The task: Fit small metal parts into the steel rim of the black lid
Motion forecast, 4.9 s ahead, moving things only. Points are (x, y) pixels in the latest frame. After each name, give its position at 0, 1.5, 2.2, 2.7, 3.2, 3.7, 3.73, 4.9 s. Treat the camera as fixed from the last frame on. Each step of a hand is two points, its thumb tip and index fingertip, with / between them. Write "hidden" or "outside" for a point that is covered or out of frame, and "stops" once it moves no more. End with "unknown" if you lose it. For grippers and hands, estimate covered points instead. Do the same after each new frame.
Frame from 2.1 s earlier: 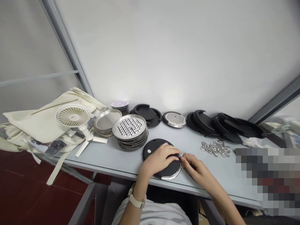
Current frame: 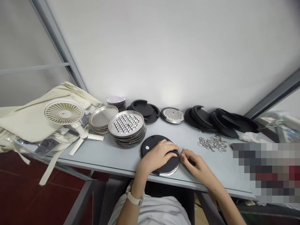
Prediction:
left hand: (177, 154)/(183, 151) (175, 152)/(182, 148) (176, 152)/(181, 150) (176, 153)/(182, 150) (176, 153)/(184, 151) (174, 152)/(188, 148) (174, 152)/(188, 148) (175, 153)/(180, 148)

